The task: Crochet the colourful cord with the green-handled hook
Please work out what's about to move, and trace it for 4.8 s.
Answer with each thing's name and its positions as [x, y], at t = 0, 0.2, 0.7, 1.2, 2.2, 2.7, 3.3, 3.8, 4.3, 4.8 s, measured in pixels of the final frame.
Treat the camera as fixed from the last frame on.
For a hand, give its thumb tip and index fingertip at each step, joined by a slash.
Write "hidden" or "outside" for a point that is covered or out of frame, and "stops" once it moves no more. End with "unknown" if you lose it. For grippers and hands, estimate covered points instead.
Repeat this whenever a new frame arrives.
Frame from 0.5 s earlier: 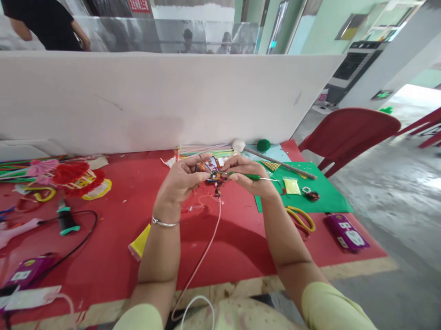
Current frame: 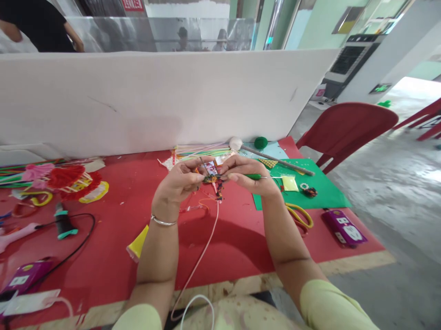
green-handled crochet hook: [249, 177] [249, 175] [245, 176] [249, 175] [249, 177] [247, 176] [245, 179] [249, 176] [241, 171] [238, 179]
colourful crocheted cord: [217, 184] [218, 184] [216, 182] [219, 183] [212, 186] [208, 185] [202, 187] [200, 186] [211, 181] [213, 179]
left hand: [205, 178]/[211, 160] [207, 175]/[211, 157] [211, 175]/[209, 155] [209, 174]/[209, 154] [211, 178]/[211, 156] [213, 175]/[209, 152] [209, 175]/[208, 153] [208, 174]/[209, 154] [212, 168]/[206, 151] [214, 165]/[211, 152]
right hand: [229, 179]/[221, 180] [230, 177]/[222, 178] [224, 177]/[219, 177] [229, 176]/[222, 179] [228, 179]/[220, 179] [225, 176]/[219, 178] [223, 181]/[218, 178] [227, 176]/[221, 179] [222, 163]/[214, 173] [226, 166]/[214, 171]

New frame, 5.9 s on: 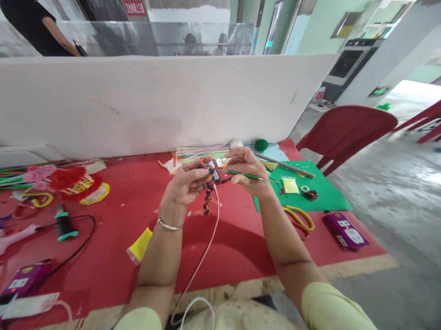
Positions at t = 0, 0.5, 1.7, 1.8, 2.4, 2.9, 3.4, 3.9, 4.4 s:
green-handled crochet hook: [245, 175] [241, 175] [243, 178] [244, 180] [253, 179] [243, 174] [240, 179] [240, 170] [242, 169]
colourful crocheted cord: [208, 189] [216, 184] [209, 187] [209, 187] [206, 195] [216, 176] [219, 172] [216, 185] [221, 185]
left hand: [209, 172]/[212, 160] [212, 171]/[215, 162] [208, 172]/[212, 159] [209, 173]/[212, 160] [214, 181]/[219, 165] [214, 165]/[203, 148] [217, 165]/[208, 148] [213, 172]/[211, 156] [217, 180]/[215, 157]
right hand: [231, 185]/[222, 172] [227, 179]/[218, 171] [227, 188]/[220, 171] [226, 188]/[220, 174] [235, 188]/[227, 184] [230, 161]/[217, 173] [228, 167]/[219, 170] [231, 160]/[220, 169] [232, 161]/[222, 168]

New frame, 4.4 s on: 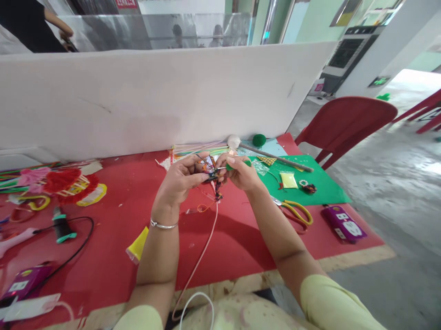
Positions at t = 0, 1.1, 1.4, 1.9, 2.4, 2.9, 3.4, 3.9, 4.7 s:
green-handled crochet hook: [238, 166] [245, 166] [246, 169] [229, 183] [234, 178] [231, 167] [236, 171] [230, 183] [235, 174]
colourful crocheted cord: [216, 182] [221, 179] [220, 173] [208, 168] [208, 169] [211, 187] [212, 180] [211, 171] [204, 183]
left hand: [211, 177]/[210, 154] [207, 170]/[201, 147] [206, 168]/[197, 144] [204, 168]/[202, 148] [204, 170]/[199, 150] [212, 175]/[214, 156] [210, 166]/[202, 147] [212, 162]/[193, 139] [202, 166]/[196, 146]
right hand: [227, 158]/[218, 166] [226, 162]/[222, 174] [226, 161]/[221, 174] [210, 179]/[208, 172] [216, 176]/[209, 176] [227, 159]/[217, 167] [223, 160]/[213, 173] [217, 178]/[211, 170] [223, 185]/[210, 167]

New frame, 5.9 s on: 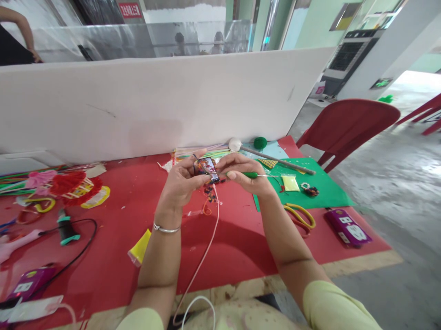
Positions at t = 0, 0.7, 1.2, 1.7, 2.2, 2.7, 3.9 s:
green-handled crochet hook: [247, 174] [242, 174] [234, 173] [240, 172] [240, 172] [234, 168] [240, 183]
colourful crocheted cord: [209, 191] [210, 190] [215, 187] [219, 179] [223, 185] [220, 197] [215, 173]
left hand: [211, 179]/[207, 153] [213, 179]/[209, 154] [205, 170]/[199, 151] [212, 168]/[207, 154] [209, 170]/[203, 153] [209, 174]/[208, 159] [213, 173]/[209, 158]
right hand: [227, 178]/[220, 177] [223, 174]/[215, 180] [219, 162]/[211, 177] [227, 157]/[220, 171] [222, 161]/[217, 175] [225, 157]/[217, 166] [221, 177]/[218, 185]

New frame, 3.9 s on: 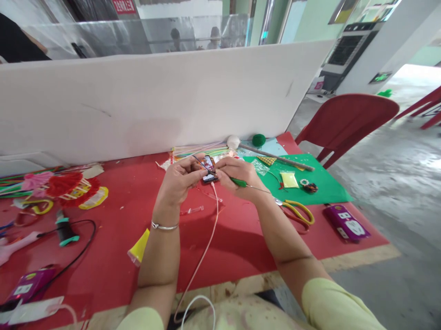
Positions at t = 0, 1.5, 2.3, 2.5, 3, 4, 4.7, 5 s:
green-handled crochet hook: [238, 182] [226, 183] [227, 180] [227, 182] [233, 177] [231, 177] [244, 175] [244, 176]
colourful crocheted cord: [212, 171] [206, 171] [209, 166] [208, 169] [214, 178] [203, 192] [206, 195] [207, 189]
right hand: [218, 175]/[216, 184] [209, 187]/[205, 175] [212, 175]/[208, 169] [216, 182]/[210, 171] [221, 172]/[212, 170] [214, 182]/[207, 170] [223, 180]/[215, 178] [221, 179]/[214, 175]

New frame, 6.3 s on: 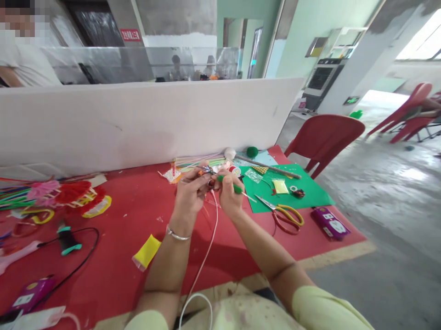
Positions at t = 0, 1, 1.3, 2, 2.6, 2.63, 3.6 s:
green-handled crochet hook: [234, 187] [255, 180] [244, 187] [251, 173] [241, 205] [241, 204] hidden
colourful crocheted cord: [213, 182] [213, 204] [223, 197] [227, 216] [229, 198] [231, 200] [234, 213]
left hand: [213, 175]/[209, 166] [210, 186]/[214, 176] [218, 177]/[218, 166] [222, 194]/[225, 185] [227, 182]/[223, 173] [227, 183]/[224, 175] [227, 196]/[225, 192]
right hand: [227, 175]/[214, 181] [233, 182]/[229, 189] [232, 172]/[222, 183] [235, 178]/[233, 187] [222, 198]/[222, 185] [222, 198]/[223, 185] unknown

